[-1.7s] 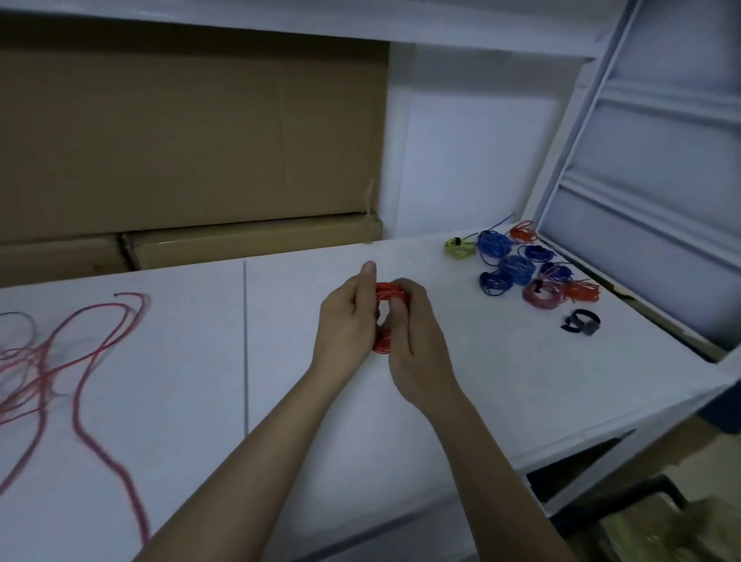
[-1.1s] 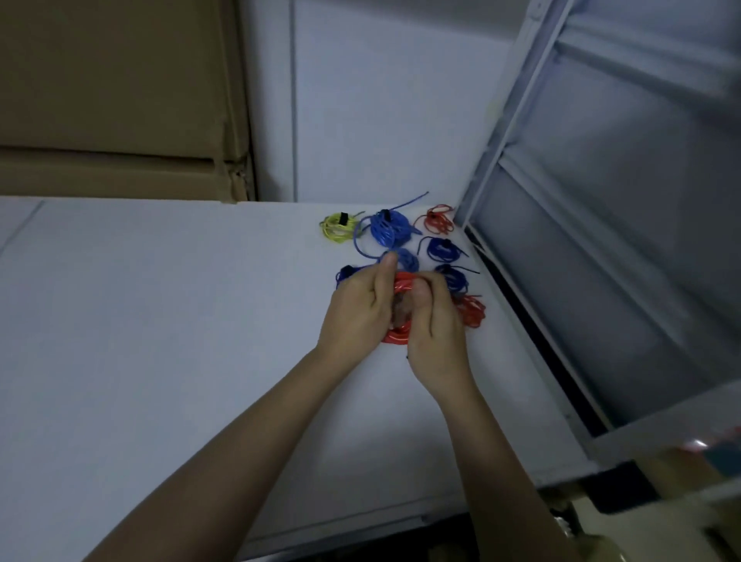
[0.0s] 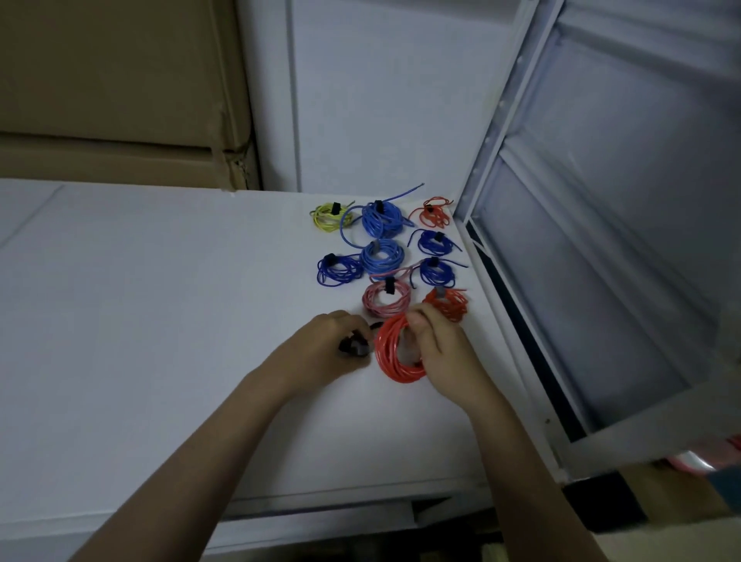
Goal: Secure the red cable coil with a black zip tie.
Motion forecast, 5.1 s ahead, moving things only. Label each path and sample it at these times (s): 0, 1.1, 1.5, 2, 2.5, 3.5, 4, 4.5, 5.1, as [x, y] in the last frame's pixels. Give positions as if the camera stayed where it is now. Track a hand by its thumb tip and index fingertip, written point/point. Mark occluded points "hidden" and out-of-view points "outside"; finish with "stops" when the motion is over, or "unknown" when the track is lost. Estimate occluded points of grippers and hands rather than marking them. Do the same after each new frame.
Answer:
red cable coil: [402, 349] [425, 347] [424, 338] [418, 349] [415, 331] [410, 309] [408, 306] [417, 313] [419, 319]
black tie strap: [377, 326] [377, 326] [377, 326] [414, 337] [407, 311] [420, 297] [413, 290] [419, 289] [427, 291]
bunch of black and grey tie straps: [354, 344] [320, 343] stops
left hand: [366, 361]/[370, 340] [325, 321]/[337, 295] [368, 332]/[363, 315] [388, 324]/[380, 327] [390, 275]/[391, 299] [402, 292]/[414, 274] [398, 284]/[413, 261] [399, 294]/[410, 285] [409, 293]/[420, 280]
right hand: [410, 311]/[396, 316] [431, 307]/[418, 316] [436, 300]/[420, 304] [424, 311]/[411, 322] [425, 295]/[409, 298] [436, 269]/[430, 234] [426, 300]/[412, 284] [441, 290]/[421, 286] [444, 284]/[431, 287]

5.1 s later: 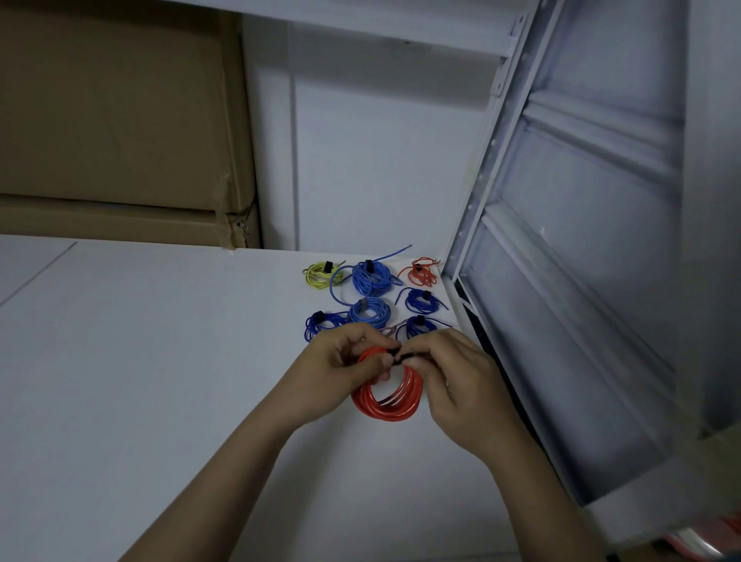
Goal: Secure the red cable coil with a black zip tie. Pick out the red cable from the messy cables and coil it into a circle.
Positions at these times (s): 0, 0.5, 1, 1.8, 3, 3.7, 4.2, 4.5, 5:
red cable coil: [388, 386] [384, 388] [379, 382] [355, 318] [289, 301] [278, 296] hidden hidden hidden
black tie strap: [398, 357] [399, 357] [395, 360] [361, 301] [292, 290] [269, 292] hidden hidden hidden
left hand: [385, 357]/[396, 344] [388, 367]/[404, 354] [388, 368]/[390, 315] [355, 314]/[356, 295] [289, 288]/[283, 282] outside outside outside outside
right hand: [416, 350]/[405, 352] [403, 348]/[403, 350] [396, 355]/[404, 343] [361, 310]/[355, 288] [358, 275]/[349, 270] [49, 237]/[54, 230] outside outside outside

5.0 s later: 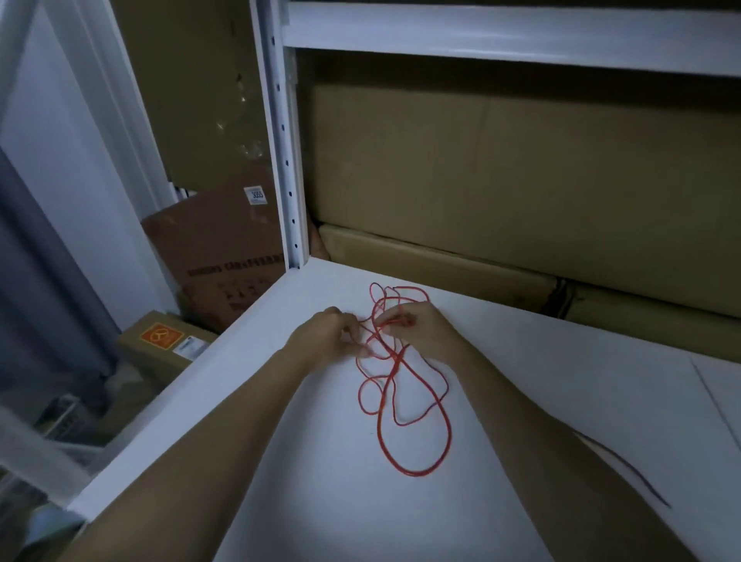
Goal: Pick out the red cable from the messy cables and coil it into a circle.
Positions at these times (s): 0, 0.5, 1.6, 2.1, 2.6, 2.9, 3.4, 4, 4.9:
thin red cable: [388, 348] [414, 348] [430, 358] [439, 393] [414, 369] [425, 348] [465, 363] [459, 370] [380, 331]
left hand: [370, 352]/[356, 341] [340, 295]/[330, 307] [408, 361]/[428, 346] [424, 331]/[432, 330] [415, 254]/[424, 254] [408, 208]/[416, 201] [374, 75]/[416, 101] [372, 202]/[397, 250] [361, 268]/[381, 282]
right hand: [390, 329]/[379, 321] [465, 320]/[451, 330] [447, 286]/[424, 286] [500, 344]/[503, 342] [407, 274]/[394, 276] [424, 209]/[416, 211] [410, 158]/[388, 160] [404, 218]/[392, 231] [353, 335]/[347, 333]

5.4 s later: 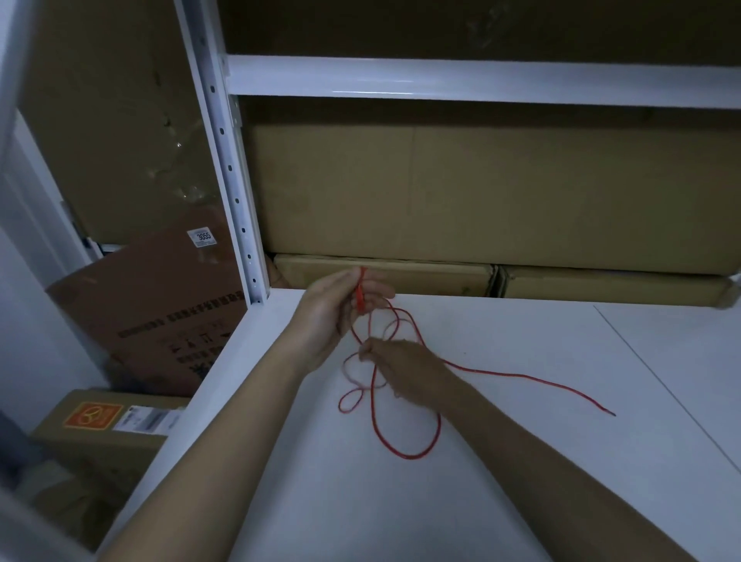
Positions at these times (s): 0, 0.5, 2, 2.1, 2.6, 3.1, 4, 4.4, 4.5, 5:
thin red cable: [362, 324] [402, 340] [365, 305] [373, 305] [420, 303] [416, 312] [337, 323] [369, 348] [378, 348] [361, 315]
left hand: [359, 272]/[392, 284] [385, 333]/[385, 368] [259, 282]/[276, 294] [267, 284]/[283, 295] [267, 288]/[286, 297] [302, 287]/[322, 308] [311, 290]/[341, 285] [355, 328]/[360, 360] [364, 332]/[368, 374] [350, 279]/[379, 278]
right hand: [373, 357]/[360, 355] [421, 324]/[411, 325] [379, 293]/[370, 297] [397, 285]/[385, 295] [541, 309]/[519, 314] [489, 315]/[509, 290] [324, 361]/[329, 361] [381, 340]/[380, 337] [393, 323]/[393, 328] [383, 388]/[395, 398]

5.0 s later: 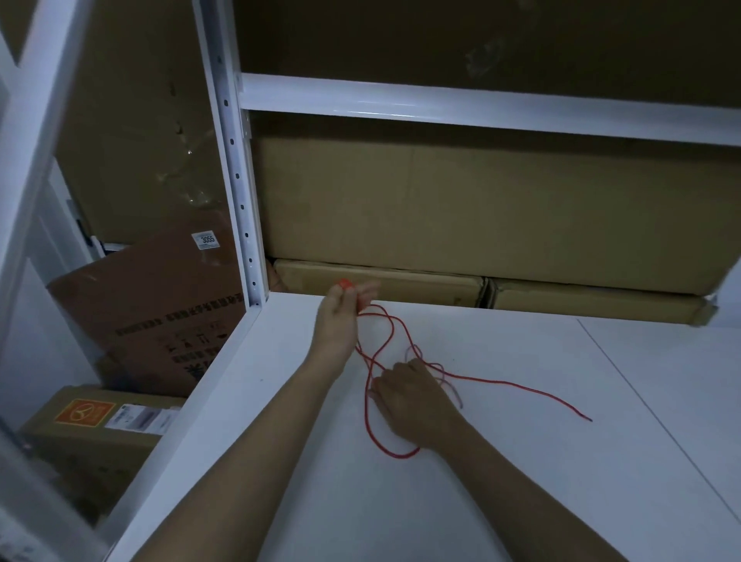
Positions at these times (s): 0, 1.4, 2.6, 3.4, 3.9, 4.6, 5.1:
thin red cable: [357, 319] [389, 319] [330, 296] [360, 345] [373, 359] [333, 311] [341, 312]
left hand: [348, 285]/[375, 284] [288, 296]/[289, 325] [317, 279]/[323, 308] [361, 314]/[361, 365] [392, 351]/[366, 371] [314, 278]/[321, 305] [355, 302]/[355, 313]
right hand: [375, 388]/[386, 399] [483, 316]/[468, 327] [380, 331]/[396, 298] [384, 317]/[380, 320] [391, 367]/[393, 369] [435, 335]/[433, 346] [395, 372]/[384, 364]

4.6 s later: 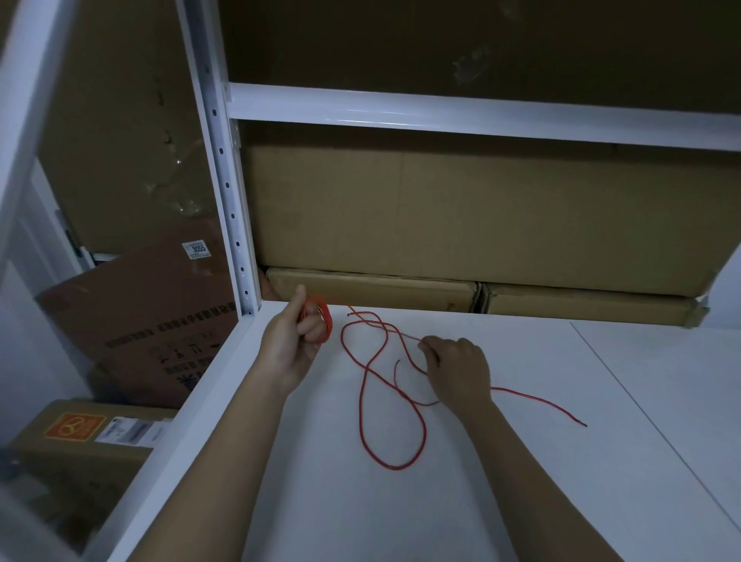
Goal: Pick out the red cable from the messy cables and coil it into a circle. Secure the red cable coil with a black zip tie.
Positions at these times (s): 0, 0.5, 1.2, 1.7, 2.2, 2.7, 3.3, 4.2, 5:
thin red cable: [324, 321] [332, 321] [337, 314] [362, 347] [369, 382] [360, 386] [373, 376] [372, 365] [642, 428]
left hand: [304, 288]/[312, 316] [346, 312]/[347, 322] [346, 302]/[365, 311] [359, 325]/[392, 344] [365, 342]/[385, 403] [369, 346]/[342, 391] [381, 337]/[372, 386] [372, 345]/[372, 354] [627, 394]/[624, 413]
right hand: [429, 343]/[426, 354] [387, 382]/[377, 374] [371, 386]/[360, 389] [385, 366]/[370, 355] [388, 362]/[380, 365] [373, 372]/[350, 371] [391, 360]/[377, 378] [383, 349]/[371, 357] [645, 412]/[630, 428]

